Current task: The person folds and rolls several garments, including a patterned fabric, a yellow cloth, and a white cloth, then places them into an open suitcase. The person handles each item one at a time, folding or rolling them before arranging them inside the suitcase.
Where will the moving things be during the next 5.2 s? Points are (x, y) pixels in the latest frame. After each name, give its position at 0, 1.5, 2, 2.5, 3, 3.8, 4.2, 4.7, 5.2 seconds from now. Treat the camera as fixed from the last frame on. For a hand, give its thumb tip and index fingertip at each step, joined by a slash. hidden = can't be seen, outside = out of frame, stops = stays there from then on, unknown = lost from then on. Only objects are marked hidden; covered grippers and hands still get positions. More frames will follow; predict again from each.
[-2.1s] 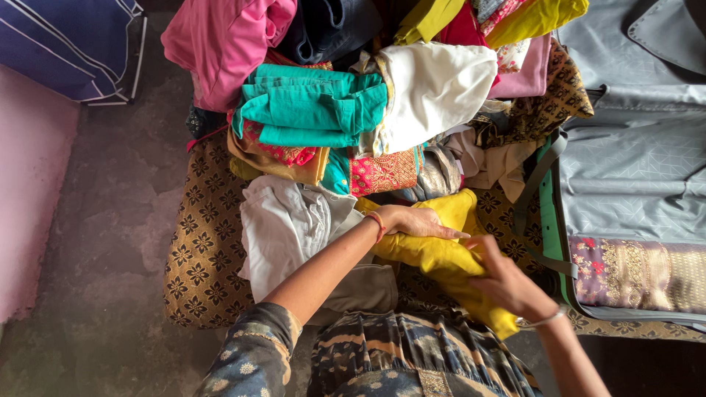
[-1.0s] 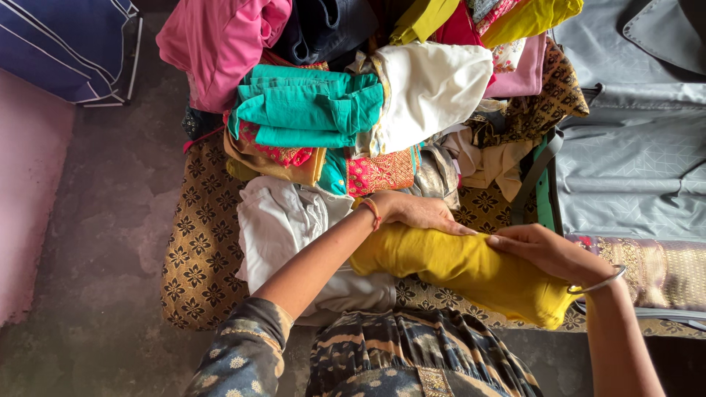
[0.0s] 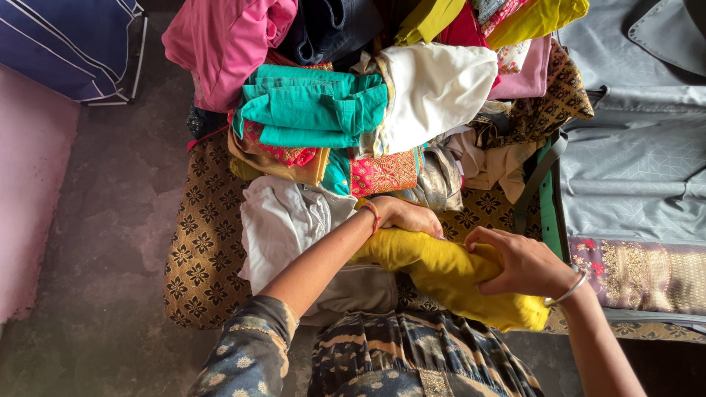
yellow cloth: (450, 273) (464, 268) (460, 264) (474, 261) (464, 261) (476, 265) (460, 265) (453, 276) (502, 280)
left hand: (438, 240)/(440, 247) (458, 230)/(434, 238) (458, 224)/(447, 236) (437, 253)/(442, 228) (442, 246)/(442, 247) (447, 277)/(451, 236) (436, 262)/(434, 253) (454, 266)/(450, 257) (473, 248)/(489, 238)
right hand: (476, 290)/(467, 243) (482, 243)/(465, 237) (483, 266)/(470, 230) (492, 252)/(500, 233) (498, 241)/(490, 234) (496, 244)/(497, 250) (512, 246)/(489, 240) (482, 282)/(478, 247) (527, 275)/(514, 274)

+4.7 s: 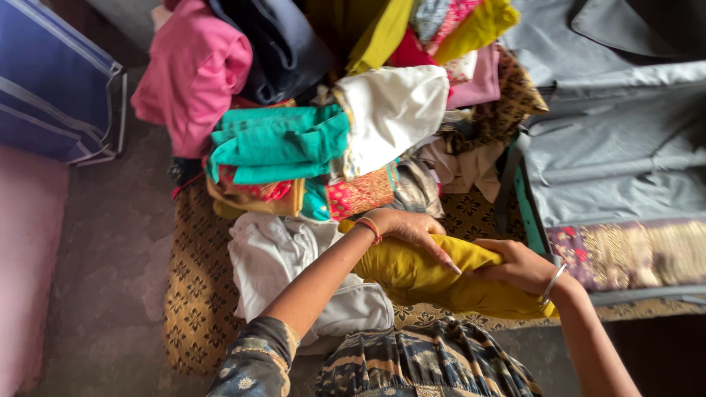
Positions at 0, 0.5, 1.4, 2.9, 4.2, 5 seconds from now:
yellow cloth: (447, 276) (495, 271) (488, 277) (487, 246) (436, 194) (448, 199)
left hand: (445, 266)/(442, 257) (462, 245)/(476, 232) (460, 275)/(470, 253) (459, 230)/(441, 173) (418, 163)/(419, 158) (453, 186)/(443, 170)
right hand: (475, 277)/(467, 243) (516, 263)/(506, 264) (503, 253)/(507, 245) (484, 253)/(482, 241) (493, 260)/(497, 235) (475, 268)/(491, 238)

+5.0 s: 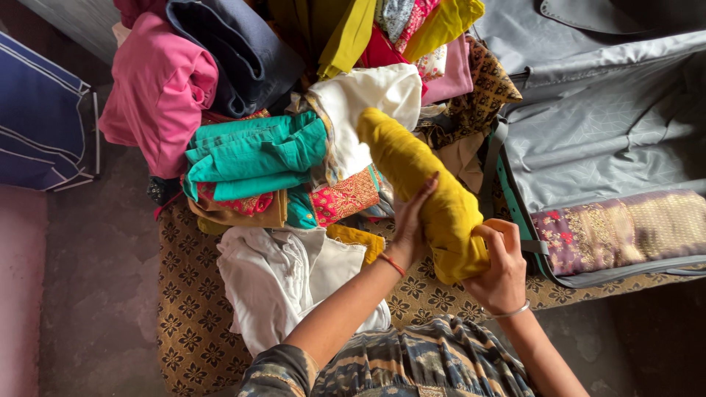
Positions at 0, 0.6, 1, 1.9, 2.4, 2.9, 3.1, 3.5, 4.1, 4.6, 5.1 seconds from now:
yellow cloth: (428, 193) (432, 188) (431, 201) (450, 251) (515, 241) (589, 215) (606, 204) (602, 178) (557, 184) (578, 172) (560, 178)
left hand: (432, 180)/(421, 163) (454, 199)/(447, 183) (447, 219)/(438, 187) (455, 272)/(460, 221) (476, 274)/(482, 244) (551, 231)/(548, 222) (567, 212)/(559, 210) (567, 176)/(562, 175) (528, 190)/(522, 184) (532, 190)/(540, 165) (511, 199)/(512, 161)
right hand: (462, 260)/(474, 228) (456, 251)/(455, 239) (485, 218)/(484, 214) (485, 218)/(480, 189) (561, 212)/(580, 195) (638, 195)/(653, 178) (662, 185)/(677, 171) (671, 167)/(662, 156) (601, 177)/(612, 166) (600, 179)/(608, 156) (589, 175)/(604, 179)

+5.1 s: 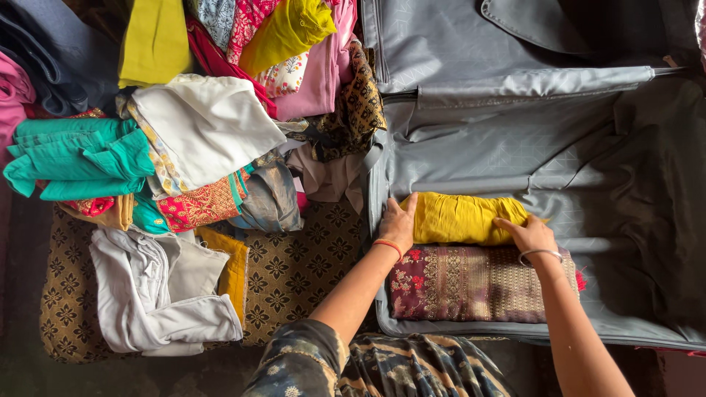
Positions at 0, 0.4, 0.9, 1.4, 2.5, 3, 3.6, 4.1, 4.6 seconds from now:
white leggings: (141, 302) (141, 302) (141, 302) (141, 302) (141, 302) (141, 302) (141, 302) (141, 302) (162, 295)
left hand: (401, 233)/(412, 193) (406, 228)/(396, 207) (434, 217)/(417, 210) (434, 221)/(441, 189) (393, 224)/(383, 190) (324, 225)/(309, 194) (232, 235)/(211, 209) (177, 265)/(139, 247) (171, 272)/(151, 257)
right hand: (499, 221)/(523, 227) (514, 215)/(515, 222) (486, 216)/(492, 201) (475, 218)/(484, 190) (397, 223)/(412, 190) (329, 223)/(345, 186) (235, 238)/(240, 201) (178, 267)/(182, 231) (163, 282)/(173, 248)

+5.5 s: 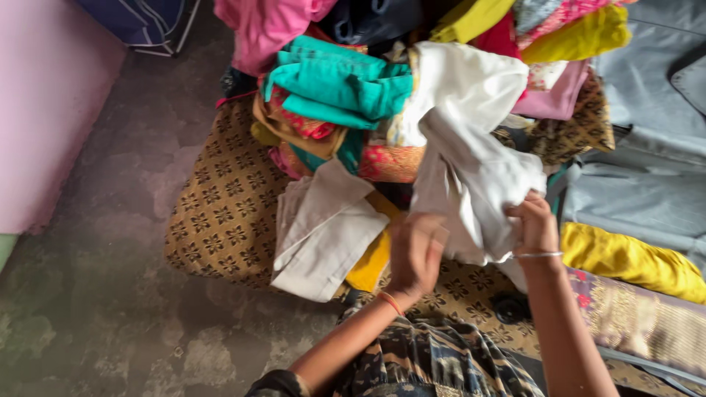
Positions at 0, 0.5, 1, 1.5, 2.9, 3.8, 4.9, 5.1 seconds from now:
white leggings: (477, 190) (503, 210) (482, 197) (479, 197) (476, 196) (495, 196) (480, 195) (497, 201)
left hand: (436, 231)/(428, 215) (473, 225)/(462, 190) (466, 186)/(457, 180) (456, 188)/(455, 186) (474, 196)/(455, 192) (494, 169)/(483, 160) (491, 220)/(497, 205) (510, 239)/(521, 202)
right hand: (505, 210)/(512, 199) (560, 201)/(536, 191) (520, 220)/(521, 225) (508, 230)/(486, 238) (485, 230)/(483, 244) (528, 214)/(533, 172) (523, 197)/(556, 163) (524, 186)/(551, 162)

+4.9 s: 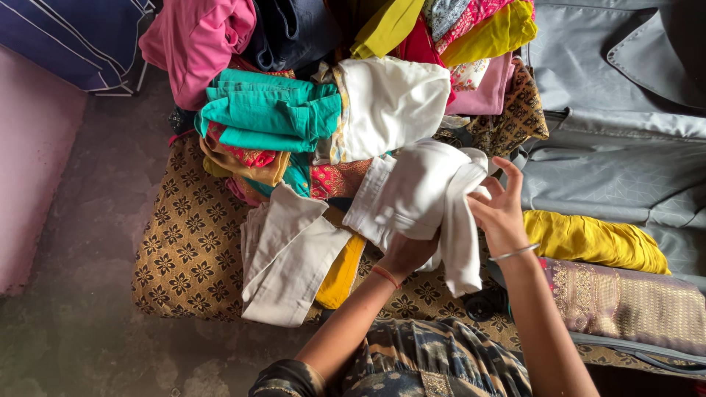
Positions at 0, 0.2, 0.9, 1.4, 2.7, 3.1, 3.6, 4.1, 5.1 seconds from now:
white leggings: (425, 204) (437, 210) (420, 200) (431, 199) (432, 200) (433, 203) (463, 204) (520, 221) (496, 213)
left hand: (443, 224)/(447, 209) (458, 244)/(462, 207) (464, 224)/(456, 210) (454, 216)/(450, 179) (478, 218)/(468, 171) (513, 263)/(478, 179) (535, 274)/(504, 189) (582, 317)/(597, 218) (462, 215)/(447, 171)
right hand: (466, 200)/(493, 162) (465, 189)/(487, 162) (427, 218)/(445, 180) (462, 205)/(462, 170) (483, 189)/(485, 187) (485, 206)/(489, 189) (542, 203)/(549, 173) (646, 213)/(634, 177) (625, 202)/(623, 186)

